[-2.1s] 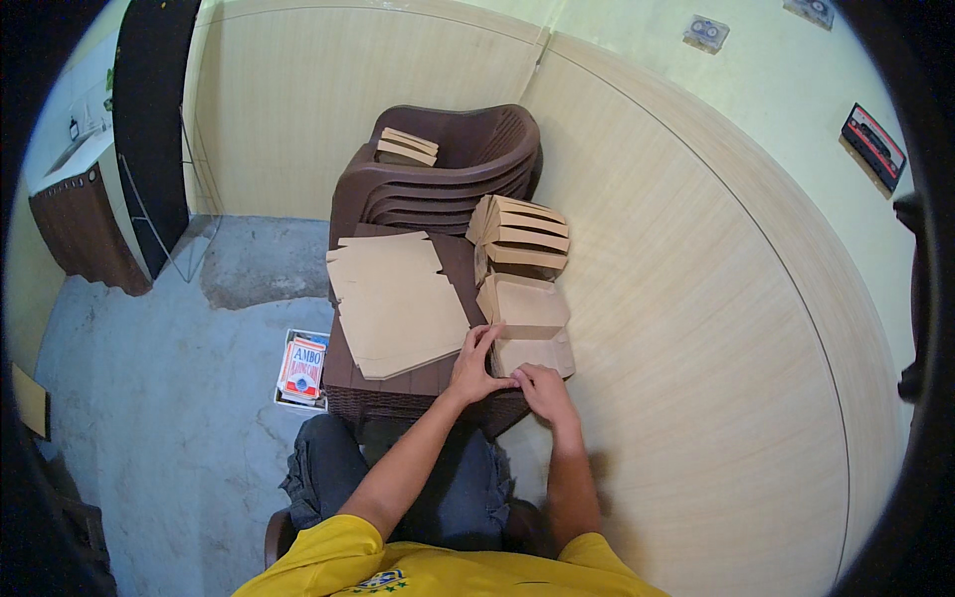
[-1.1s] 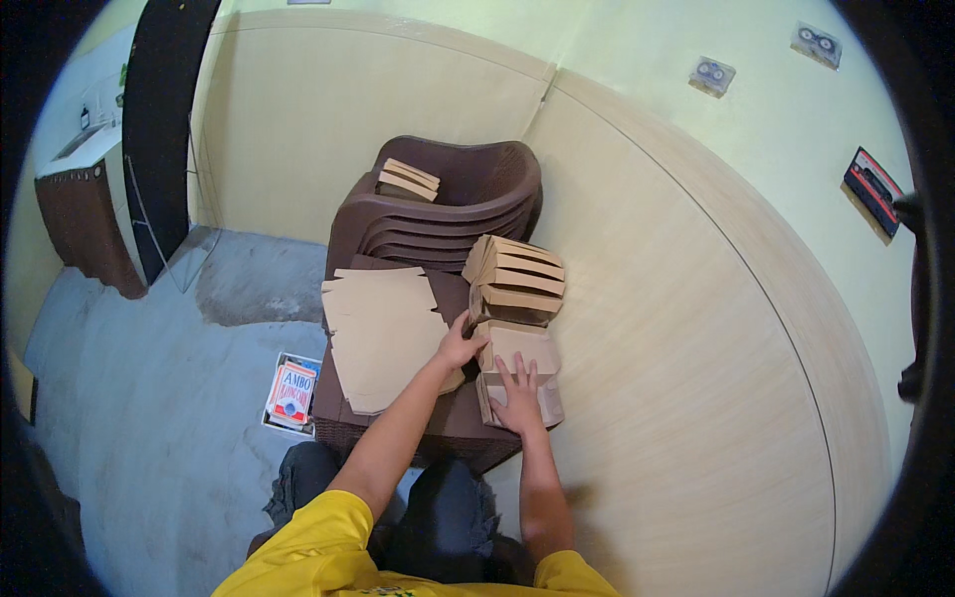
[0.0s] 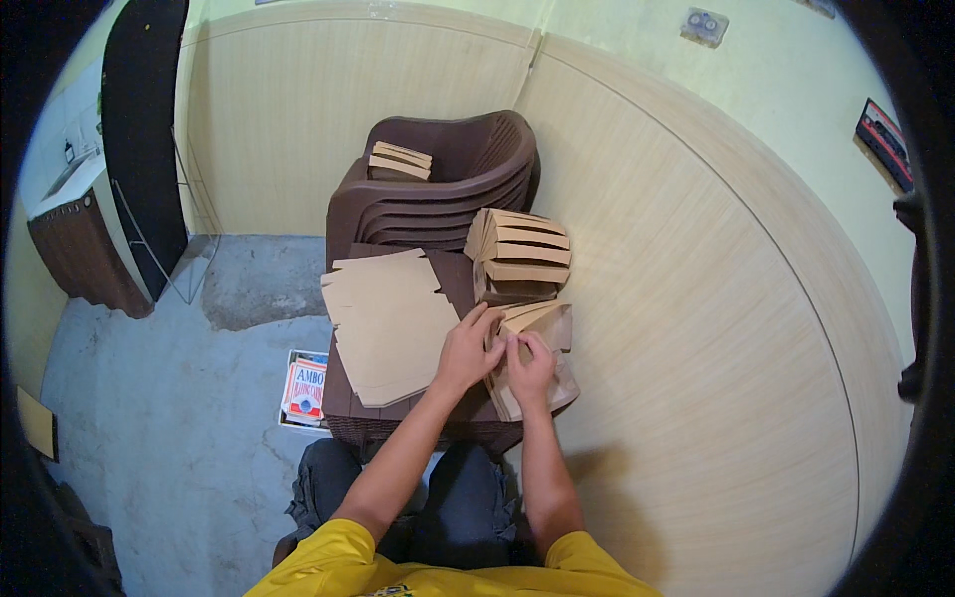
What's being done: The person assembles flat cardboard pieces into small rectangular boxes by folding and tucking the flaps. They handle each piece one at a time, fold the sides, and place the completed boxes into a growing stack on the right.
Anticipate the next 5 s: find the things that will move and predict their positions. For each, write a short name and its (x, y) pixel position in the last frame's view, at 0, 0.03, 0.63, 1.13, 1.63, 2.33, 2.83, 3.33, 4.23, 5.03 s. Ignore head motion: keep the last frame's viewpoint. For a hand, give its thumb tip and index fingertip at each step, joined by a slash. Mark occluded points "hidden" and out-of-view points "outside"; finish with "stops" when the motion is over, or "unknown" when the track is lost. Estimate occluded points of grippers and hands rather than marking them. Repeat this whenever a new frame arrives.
left hand: (501, 336)/(499, 312) (502, 335)/(498, 312) (493, 347)/(481, 322) (403, 391)/(397, 367) (391, 400)/(354, 353) (375, 400)/(355, 356) (372, 391)/(352, 351) (373, 383)/(350, 349) (368, 372)/(368, 361) (376, 388)/(367, 375)
right hand: (511, 333)/(514, 337) (511, 333)/(513, 336) (488, 395)/(518, 368) (422, 389)/(423, 355) (433, 385)/(451, 348) (439, 348)/(465, 329) (428, 393)/(451, 357) (425, 384)/(452, 357) (433, 380)/(434, 359) (440, 376)/(441, 367)

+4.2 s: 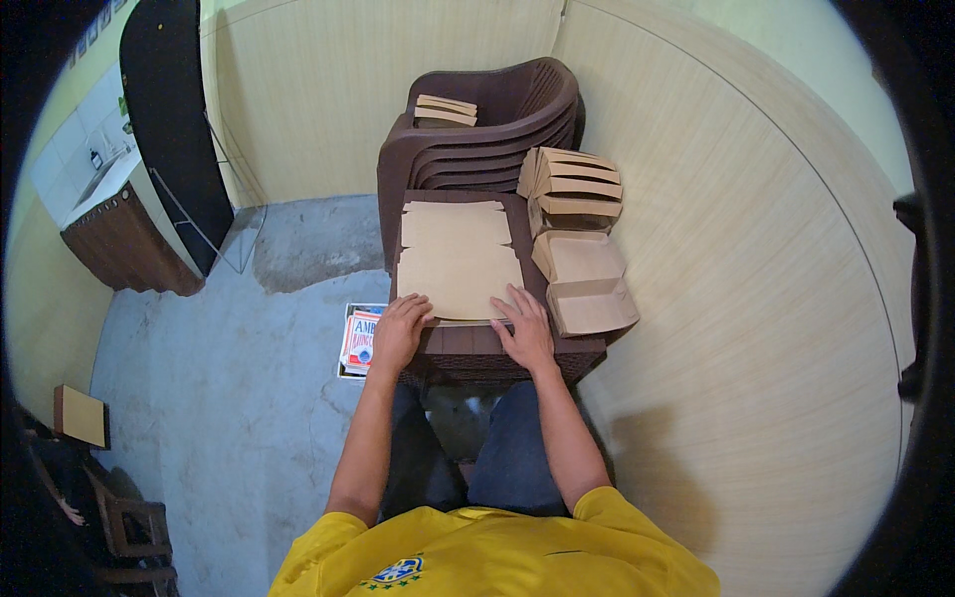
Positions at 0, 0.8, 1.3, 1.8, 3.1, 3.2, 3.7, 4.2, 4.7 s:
flat die-cut cardboard sheet: (458, 261) (460, 265) (455, 260) (418, 300) (441, 291) (444, 285) (446, 279) (440, 282) (438, 285)
left hand: (429, 315)/(429, 304) (438, 330)/(428, 318) (433, 290)/(428, 279) (471, 310)/(467, 296) (441, 290)/(437, 266) (444, 295)/(445, 274) (461, 289)/(458, 277) (453, 279)/(454, 258) (454, 285)/(450, 261)
right hand: (493, 320)/(494, 300) (501, 316)/(501, 307) (477, 299)/(497, 271) (470, 273)/(489, 258) (507, 286)/(519, 272) (514, 275)/(516, 271) (462, 280)/(454, 277) (449, 330)/(450, 302) (471, 308)/(477, 280)

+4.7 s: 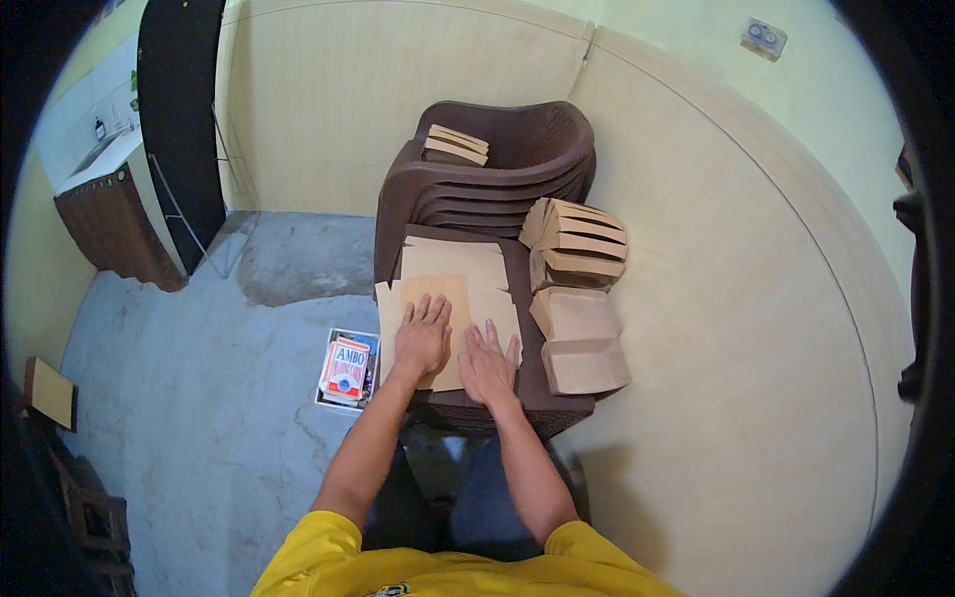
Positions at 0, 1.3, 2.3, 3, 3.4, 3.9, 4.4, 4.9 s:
flat die-cut cardboard sheet: (430, 327) (465, 309) (427, 312) (418, 331) stops
left hand: (447, 330)/(445, 303) (442, 337)/(440, 320) (446, 336)/(446, 312) (447, 322)/(451, 302) (445, 327)/(446, 300) (446, 325)/(446, 300) (442, 321)/(442, 298) (350, 331)/(355, 332)
right hand: (463, 355)/(471, 327) (529, 336)/(521, 328) (464, 363)/(455, 334) (417, 402)/(456, 344) (423, 357)/(467, 315) (437, 378)/(472, 342) (436, 322)/(467, 292) (446, 398)/(447, 357)

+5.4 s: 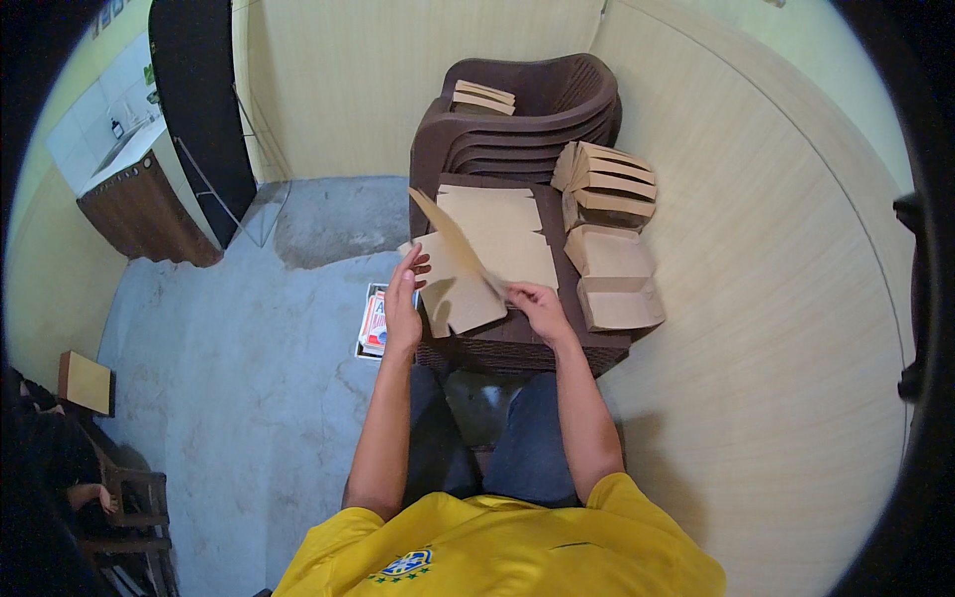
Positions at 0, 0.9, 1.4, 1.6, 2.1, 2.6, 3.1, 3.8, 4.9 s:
flat die-cut cardboard sheet: (458, 269) (468, 236) (476, 236) (480, 233) (462, 237) (430, 269) (428, 269) (429, 269) (410, 259)
left hand: (414, 276)/(421, 253) (482, 304)/(479, 294) (482, 289)/(472, 284) (471, 286)/(462, 280) (458, 293)/(466, 284) (492, 292)/(489, 271) (487, 275)/(483, 255) (485, 272)/(483, 255) (429, 277)/(423, 257)
right hand: (507, 294)/(501, 286) (499, 309)/(499, 294) (500, 287)/(505, 287) (495, 286)/(506, 274) (499, 279)/(526, 252) (498, 266)/(531, 250) (493, 273)/(532, 256) (508, 276)/(525, 259) (511, 286)/(528, 276)

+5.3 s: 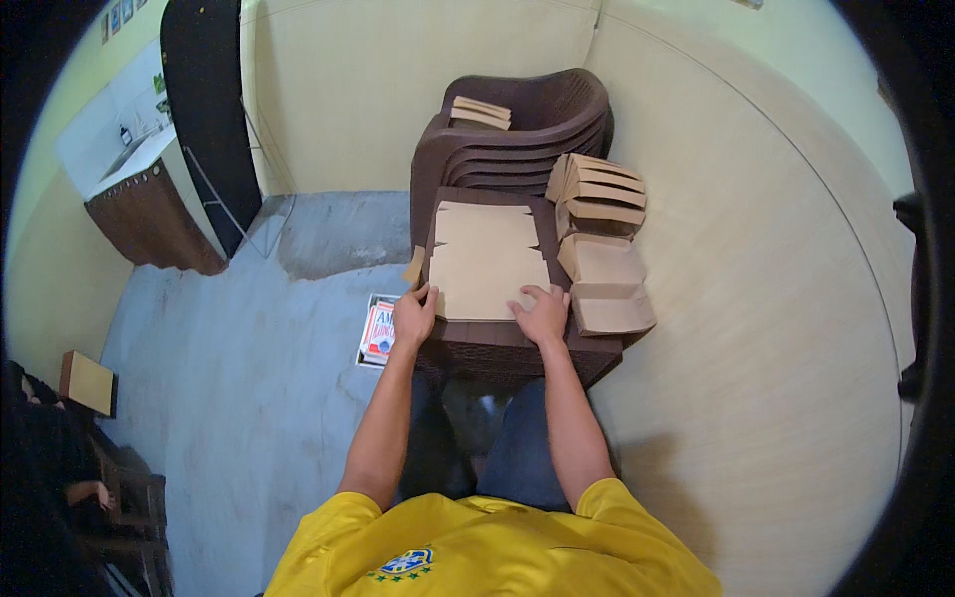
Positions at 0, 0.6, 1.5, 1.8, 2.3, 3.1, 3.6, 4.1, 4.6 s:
flat die-cut cardboard sheet: (415, 269) (402, 214) (459, 293) (452, 310) (478, 295) (469, 274) (474, 274) (475, 271) (467, 273)
left hand: (436, 289)/(426, 288) (413, 274)/(417, 236) (420, 304)/(419, 282) (443, 320)/(461, 301) (474, 305)/(465, 275) (491, 294)/(492, 275) stops
right hand: (510, 305)/(524, 290) (518, 315)/(546, 289) (522, 324)/(516, 312) (549, 281)/(542, 257) (530, 322)/(532, 306) (519, 295)/(528, 284) (524, 291)/(535, 282) (525, 293)/(529, 279) (495, 324)/(501, 293)

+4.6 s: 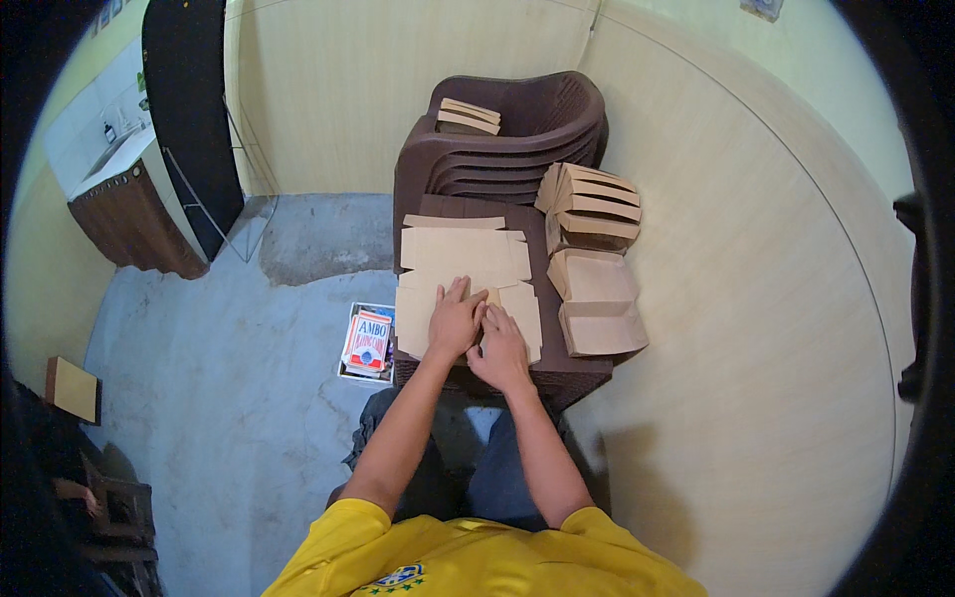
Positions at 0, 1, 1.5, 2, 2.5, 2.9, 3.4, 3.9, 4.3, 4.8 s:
left hand: (480, 304)/(482, 286) (486, 316)/(487, 289) (487, 314)/(485, 289) (492, 318)/(484, 285) (501, 324)/(494, 295) (501, 334)/(496, 297) unknown
right hand: (481, 342)/(488, 310) (474, 302)/(498, 286) (483, 307)/(503, 291) (521, 349)/(532, 324) (503, 353)/(510, 333) (504, 361)/(526, 326) (495, 367)/(521, 326) (500, 342)/(532, 311) (523, 283)/(523, 279) (512, 282)/(515, 274)

